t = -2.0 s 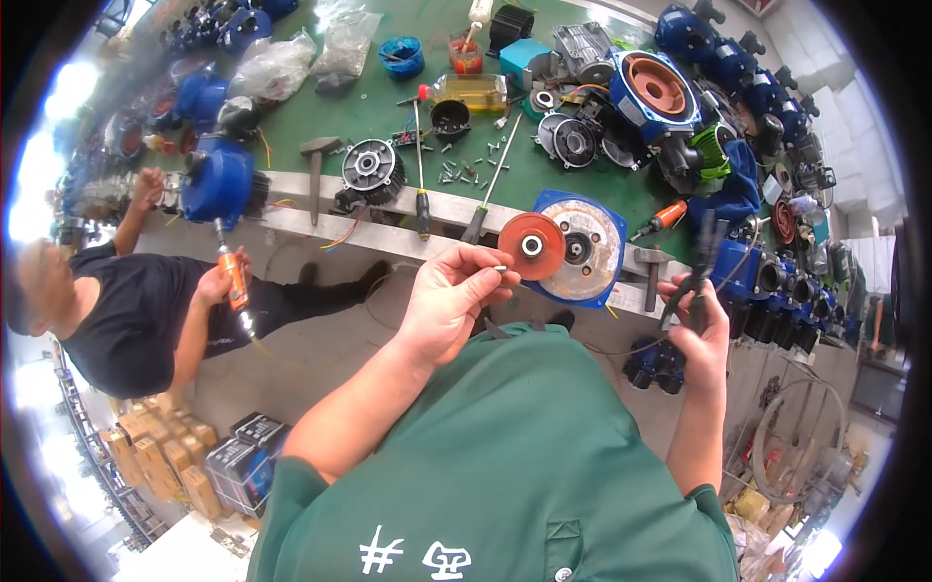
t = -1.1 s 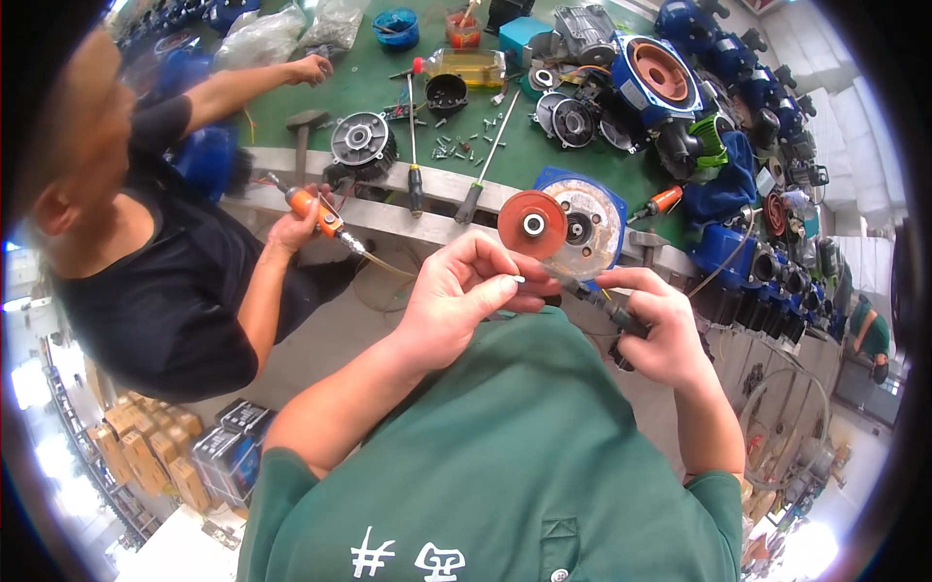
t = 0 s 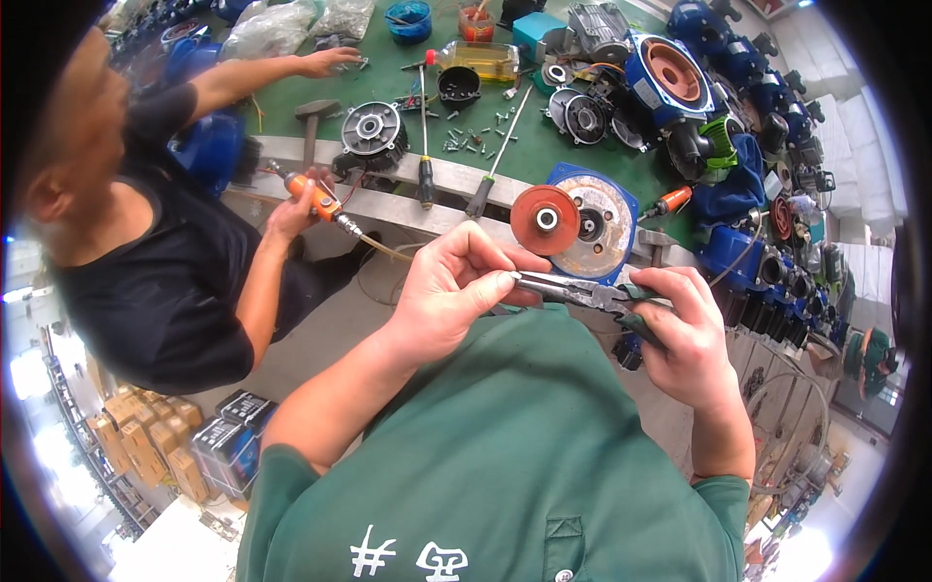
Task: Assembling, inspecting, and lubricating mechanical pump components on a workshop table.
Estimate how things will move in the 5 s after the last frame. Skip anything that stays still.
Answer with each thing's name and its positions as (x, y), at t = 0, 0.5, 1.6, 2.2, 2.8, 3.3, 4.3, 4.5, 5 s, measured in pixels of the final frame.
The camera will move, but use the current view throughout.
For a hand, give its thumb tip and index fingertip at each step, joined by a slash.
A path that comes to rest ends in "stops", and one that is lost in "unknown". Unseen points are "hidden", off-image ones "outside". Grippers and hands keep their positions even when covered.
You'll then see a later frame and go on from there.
needle-nose pliers with dark green handles: (597, 297) (601, 293) (616, 274) (602, 273) (595, 273) (596, 275) (661, 284) (669, 288) (677, 283)
small metal shaft key: (515, 275) (520, 271) (559, 224) (533, 232) (525, 238) (526, 244) (634, 235) (643, 239) (649, 244)
red-brown pump impeller: (545, 220) (545, 220) (545, 220) (545, 220) (545, 220) (545, 220) (537, 225) (531, 223) (512, 225)
left hand: (511, 275)/(507, 263) (516, 269)/(511, 260) (506, 225)/(521, 206) (508, 223)/(518, 220) (518, 237)/(525, 228) (521, 242)/(527, 234) (527, 199)/(530, 199) (535, 191)/(534, 189) (504, 207)/(511, 201)
right hand: (654, 333)/(645, 308) (658, 330)/(647, 306) (645, 323)/(636, 294) (639, 321)/(633, 296) (641, 320)/(631, 293) (641, 320)/(633, 296) (678, 340)/(675, 315) (686, 340)/(684, 316) (696, 329)/(694, 310)

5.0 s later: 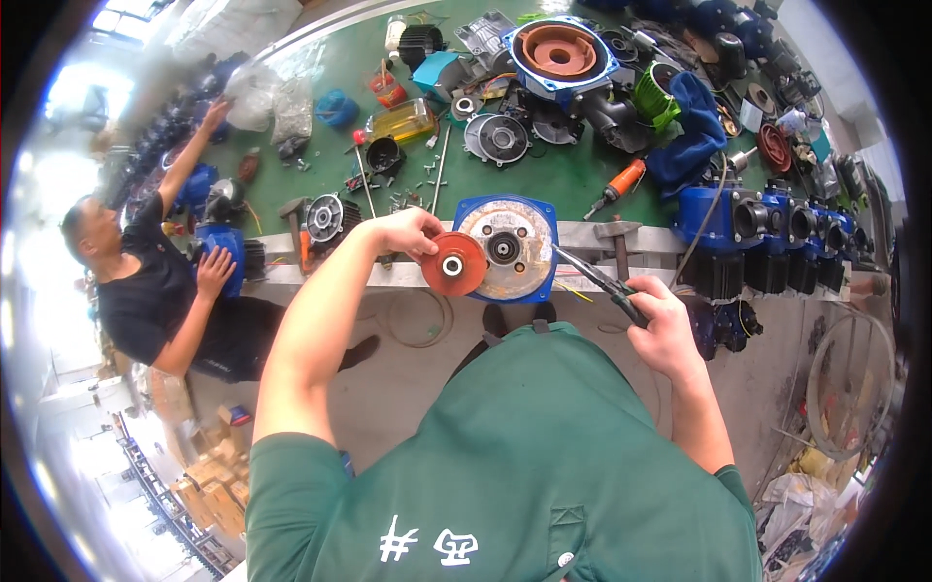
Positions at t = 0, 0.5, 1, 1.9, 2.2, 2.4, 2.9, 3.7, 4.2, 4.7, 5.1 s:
needle-nose pliers with dark green handles: (601, 279) (573, 279) (523, 268) (520, 260) (520, 259) (520, 258) (525, 263) (525, 247) (606, 204) (563, 196) (544, 182)
small metal shaft key: (555, 249) (511, 263) (474, 261) (474, 256) (477, 256) (479, 254) (485, 259) hidden hidden hidden hidden
red-brown pump impeller: (453, 263) (437, 249) (449, 243) (444, 234) (447, 233) (448, 232) (453, 232) (454, 225) (425, 227) (391, 244) (386, 243)
left hand: (433, 253)/(444, 244) (430, 280)/(410, 264) (451, 281)/(426, 273) (446, 278)/(421, 267) (447, 276)/(422, 265) (447, 275)/(423, 265) (448, 274)/(423, 261) (447, 265)/(423, 250) (420, 266)/(397, 255) (389, 277)/(369, 269) (385, 274)/(367, 265)
right hand: (640, 324)/(630, 303) (634, 310)/(621, 297) (599, 300)/(596, 292) (601, 300)/(595, 291) (595, 297)/(589, 289) (591, 294)/(589, 284) (599, 296)/(593, 289) (588, 289)/(586, 279) (633, 236)/(631, 221) (567, 222)/(573, 210) (564, 187)/(564, 172)

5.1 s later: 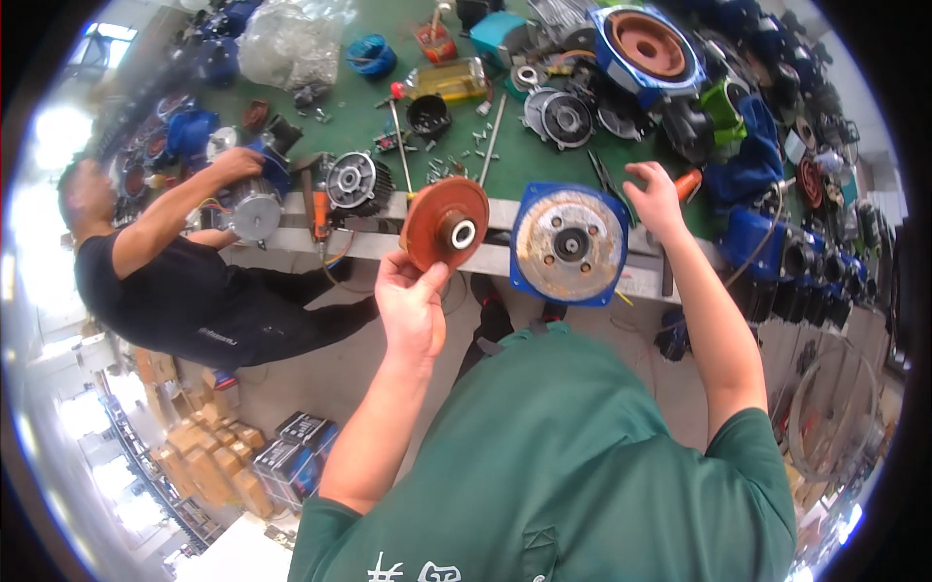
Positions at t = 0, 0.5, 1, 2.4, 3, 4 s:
red-brown pump impeller: (446, 226) (351, 274) (308, 302) (321, 269) (327, 268) (329, 268)
small wooden-handled brush: (434, 25) (434, 25) (434, 25) (450, 17) (445, 27) (451, 14)
left hand: (443, 264)/(418, 250) (358, 308)/(336, 304) (316, 329)/(296, 324) (324, 294)/(303, 281) (328, 293)/(308, 281) (331, 291)/(311, 282)
right hand: (628, 186)/(629, 170) (505, 149)/(500, 133) (457, 21)/(473, 17) outside/(472, 2) (471, 15)/(462, 15) outside

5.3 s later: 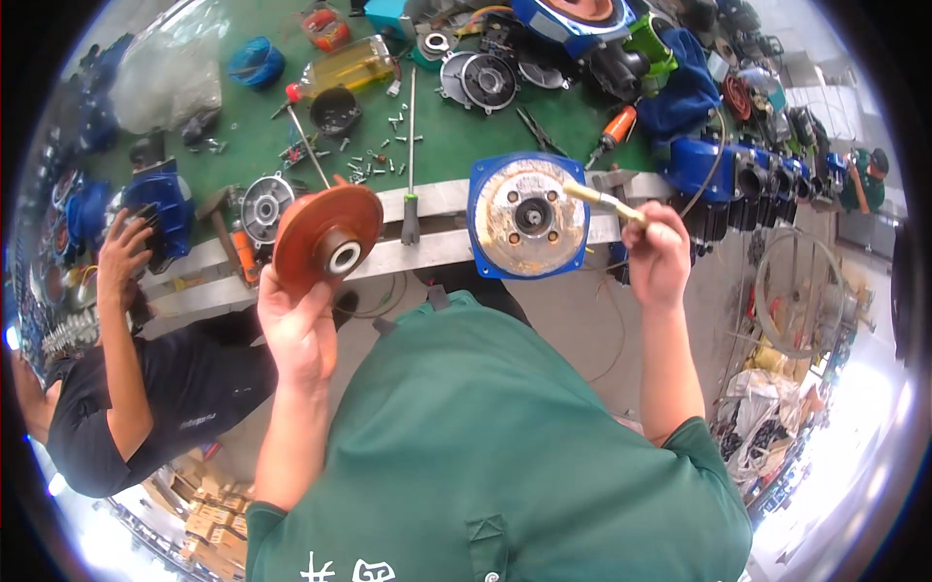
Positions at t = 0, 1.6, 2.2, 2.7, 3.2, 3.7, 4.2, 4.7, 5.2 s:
red-brown pump impeller: (328, 240) (354, 236) (342, 242) (340, 230) (321, 246) (298, 292) (284, 282) (315, 191) (480, 166)
small wooden-handled brush: (604, 201) (581, 200) (552, 193) (546, 248) (572, 133) outside (331, 17) stops
left hand: (322, 285)/(291, 237) (349, 280)/(320, 255) (335, 290)/(308, 249) (332, 277)/(308, 236) (319, 293)/(288, 253) (310, 331)/(285, 330) (297, 321)/(276, 319) (310, 235)/(290, 222) (467, 204)/(441, 179)
right hand: (656, 233)/(647, 218) (600, 201)/(597, 193) (570, 175)/(573, 174) (558, 260)/(559, 254) (616, 126)/(611, 125) outside (357, 3)/(359, 10) (476, 109)/(465, 113) (591, 140)/(576, 141)

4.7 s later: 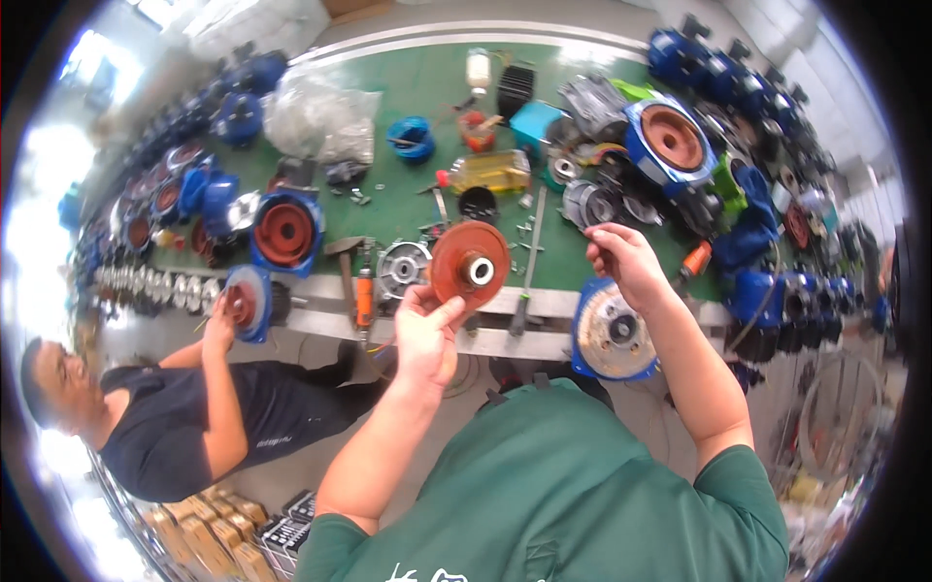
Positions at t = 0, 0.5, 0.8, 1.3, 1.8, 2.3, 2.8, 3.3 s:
red-brown pump impeller: (470, 265) (595, 277) (608, 275) (613, 252) (628, 253) (638, 268) (635, 281) (634, 300)
left hand: (459, 298)/(442, 283) (582, 304)/(565, 282) (605, 304)/(588, 286) (616, 273)/(607, 273) (637, 279)/(626, 268) (593, 273)/(582, 255) (614, 288)/(608, 271) (611, 310)/(607, 289)
right hand: (597, 233)/(588, 235) (673, 268)/(662, 268) (653, 299)/(649, 287) (614, 281)/(634, 267) (637, 278)/(649, 258) (653, 280)/(654, 259) (658, 298)/(658, 266) (657, 312)/(655, 281)

